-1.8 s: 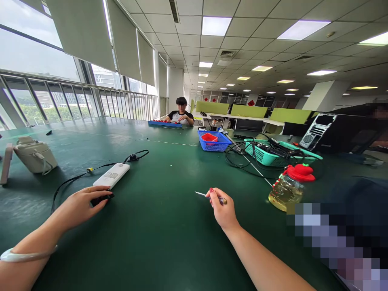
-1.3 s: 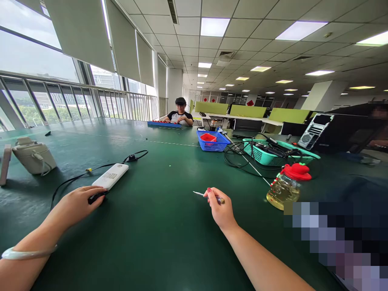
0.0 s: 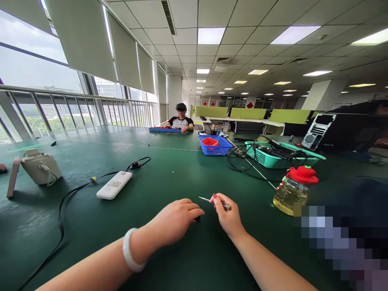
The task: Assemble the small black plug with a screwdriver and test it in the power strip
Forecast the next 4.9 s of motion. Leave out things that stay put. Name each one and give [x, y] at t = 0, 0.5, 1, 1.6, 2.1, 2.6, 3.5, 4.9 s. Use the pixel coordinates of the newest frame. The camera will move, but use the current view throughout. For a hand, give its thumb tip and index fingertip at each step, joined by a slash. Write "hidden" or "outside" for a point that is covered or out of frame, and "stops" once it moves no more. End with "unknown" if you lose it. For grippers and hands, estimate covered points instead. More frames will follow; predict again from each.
clear-handled screwdriver: [217, 203] [210, 202] [209, 221] [203, 227] [202, 230] [202, 232] [204, 232] [200, 232]
small black plug housing: [196, 217] [195, 211] [194, 206] [195, 207] [195, 207] [195, 207] [195, 208] [192, 204]
left hand: [192, 220]/[203, 216] [198, 211]/[204, 210] [196, 213]/[198, 202] [193, 211]/[199, 200] [195, 211]/[200, 200] [195, 211]/[200, 200] [195, 211]/[199, 198] [192, 209]/[196, 197]
right hand: [214, 195]/[211, 206] [205, 200]/[205, 200] [201, 218]/[203, 224] [197, 219]/[197, 227] [196, 223]/[197, 230] [194, 225]/[198, 231] [195, 223]/[200, 231] [194, 228]/[197, 231]

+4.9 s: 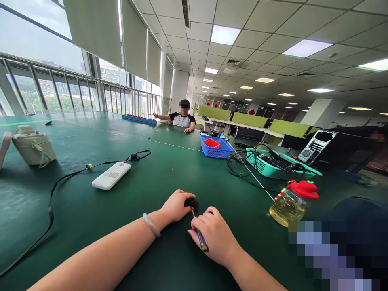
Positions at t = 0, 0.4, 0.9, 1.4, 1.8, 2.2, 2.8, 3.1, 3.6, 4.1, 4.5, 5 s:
clear-handled screwdriver: [198, 233] [198, 231] [202, 224] [214, 211] [216, 202] [216, 200] [216, 204] [218, 202] [220, 201] [221, 202] [221, 201] [218, 202]
small black plug housing: [191, 204] [191, 204] [191, 202] [191, 202] [190, 202] [192, 204] [194, 211] stops
left hand: [190, 209]/[195, 197] [190, 208]/[195, 197] [191, 209]/[195, 197] [192, 210]/[194, 199] [192, 210]/[195, 199] [195, 210]/[196, 201] [198, 220]/[202, 209] stops
right hand: [192, 228]/[196, 232] [192, 227]/[195, 230] [196, 220]/[198, 227] [209, 204]/[208, 214] [219, 195]/[213, 200] [217, 195]/[217, 196] [220, 196]/[226, 191] [222, 195]/[228, 191] [219, 196]/[229, 189] [221, 195]/[230, 190] [223, 194]/[231, 191] [222, 195]/[226, 192]

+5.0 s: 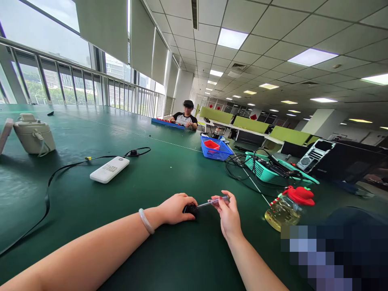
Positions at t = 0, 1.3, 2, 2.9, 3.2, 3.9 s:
right hand: [218, 195]/[222, 192] [217, 196]/[222, 196] [212, 206]/[215, 197] [209, 201]/[212, 194] [209, 202]/[210, 194] [208, 206]/[207, 197]

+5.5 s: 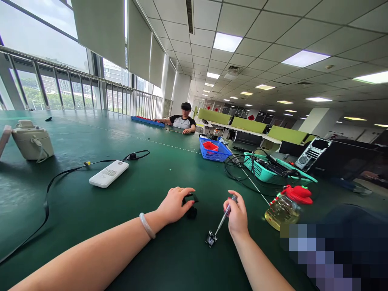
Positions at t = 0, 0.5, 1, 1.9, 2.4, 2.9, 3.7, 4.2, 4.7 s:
small black plug housing: [192, 213] [192, 213] [192, 212] hidden hidden [119, 192] [117, 194] stops
black plug insert with metal pins: [210, 239] [211, 238] [204, 234] hidden hidden hidden [108, 184] stops
left hand: [192, 202]/[195, 192] [185, 201]/[190, 202] [193, 205]/[193, 203] [204, 242]/[204, 232] [129, 206]/[134, 203] [125, 191]/[127, 186] [118, 184]/[117, 181] [119, 189]/[121, 181] [119, 183]/[120, 184]

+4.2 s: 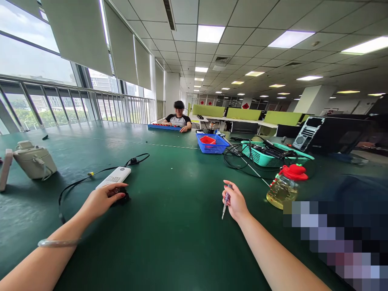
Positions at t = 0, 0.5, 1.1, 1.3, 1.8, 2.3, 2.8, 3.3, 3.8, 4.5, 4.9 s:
left hand: [125, 193]/[126, 186] [124, 188]/[125, 189] [123, 186]/[122, 189] [124, 188]/[120, 192] [125, 189]/[121, 187] [124, 188]/[120, 189] [122, 186]/[119, 183] [124, 189]/[123, 188] [126, 195]/[125, 190] [127, 197]/[126, 192] [113, 198]/[108, 201]

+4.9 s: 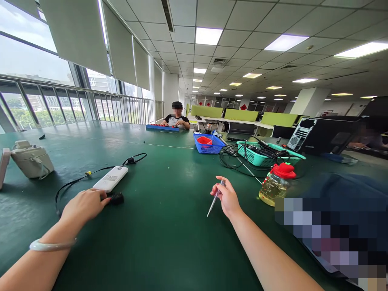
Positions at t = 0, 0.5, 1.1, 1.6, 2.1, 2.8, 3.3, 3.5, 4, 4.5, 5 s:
clear-handled screwdriver: [215, 199] [213, 203] [210, 215] [210, 203] [211, 204] [210, 207] [208, 202] [208, 202] [209, 201] [213, 198] [203, 224]
small black plug housing: [117, 199] [117, 199] [117, 199] [121, 197] [122, 197] [124, 199] [140, 200] [173, 203] [193, 202] stops
left hand: [109, 197]/[104, 201] [111, 200]/[101, 208] [113, 190]/[110, 185] [117, 200]/[121, 190] [118, 201]/[126, 192] [125, 204]/[129, 190] [140, 202]/[142, 195] [171, 204]/[177, 193] [192, 207]/[198, 196] stops

